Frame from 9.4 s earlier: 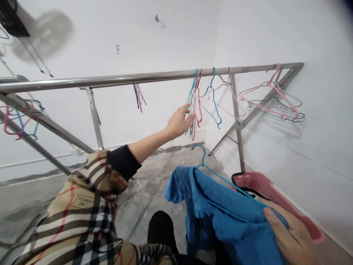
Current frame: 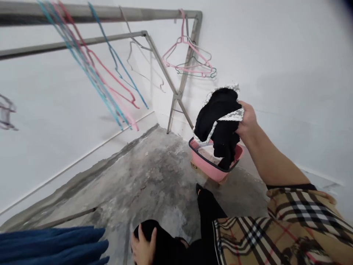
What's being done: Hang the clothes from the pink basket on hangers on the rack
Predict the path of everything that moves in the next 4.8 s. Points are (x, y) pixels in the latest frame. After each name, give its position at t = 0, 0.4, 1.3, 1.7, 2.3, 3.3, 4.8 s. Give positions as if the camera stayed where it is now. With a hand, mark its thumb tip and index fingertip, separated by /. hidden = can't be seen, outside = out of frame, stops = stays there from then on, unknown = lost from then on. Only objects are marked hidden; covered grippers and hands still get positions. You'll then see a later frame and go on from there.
black top with white lace collar: hidden outside outside outside outside outside (157, 255)
light blue hanger: hidden (96, 96) (96, 96) (96, 96) (96, 96) (50, 77) (214, 202)
left hand: (152, 226)/(141, 223) (139, 247)/(121, 188) outside (93, 251)/(94, 234) (54, 254)/(71, 239) outside (139, 219)/(143, 220)

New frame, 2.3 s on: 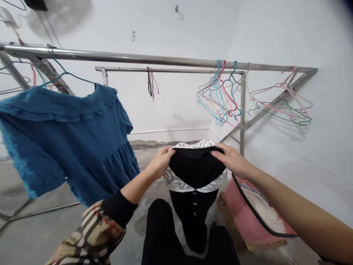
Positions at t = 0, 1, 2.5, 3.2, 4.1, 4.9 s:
black top with white lace collar: (194, 184) (164, 198) (202, 202) (220, 218) (211, 209) (209, 205)
light blue hanger: (212, 102) (209, 86) (263, 209) (245, 200) (219, 182) (203, 174)
left hand: (180, 150)/(181, 152) (162, 164)/(161, 168) (200, 175)/(200, 178) (219, 193)/(222, 192) (212, 176)/(213, 170) (189, 169)/(191, 165)
right hand: (209, 154)/(204, 151) (215, 100)/(213, 102) (264, 210)/(252, 209) (229, 193)/(227, 203) (228, 206)/(225, 205) (247, 204)/(239, 206)

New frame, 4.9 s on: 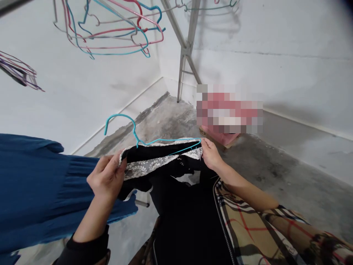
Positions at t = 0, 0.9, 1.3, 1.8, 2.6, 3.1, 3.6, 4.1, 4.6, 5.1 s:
black top with white lace collar: (165, 168) (168, 171) (162, 162) (163, 172) (138, 182) (152, 173) (157, 177) (158, 177) (152, 175) (131, 180)
light blue hanger: (146, 146) (151, 153) (136, 149) (144, 149) (134, 140) (143, 143) (146, 156) (152, 152) (147, 143) (114, 140)
left hand: (123, 156)/(123, 151) (129, 167)/(132, 161) (123, 163)/(124, 165) (131, 161)/(132, 155) (140, 152)/(139, 142) (114, 152)/(116, 147) (115, 154)/(117, 148) (124, 161)/(128, 153) (152, 162)/(149, 154) (144, 159)/(140, 154)
right hand: (199, 139)/(197, 143) (198, 143)/(195, 145) (195, 137)/(192, 123) (179, 141)/(180, 141) (167, 143)/(169, 146) (174, 147)/(172, 147) (179, 149)/(177, 150) (181, 147)/(178, 147) (175, 145)/(172, 141) (152, 171)/(146, 151)

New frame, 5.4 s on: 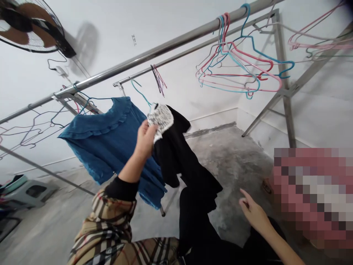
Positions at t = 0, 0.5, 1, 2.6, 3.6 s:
black top with white lace collar: (179, 151) (160, 146) (140, 141) stops
white garment: (325, 195) (325, 195) (325, 195) (343, 177) (256, 194)
right hand: (240, 200)/(237, 190) (250, 229)/(248, 234) (271, 216)/(272, 212) outside (306, 160)/(301, 148)

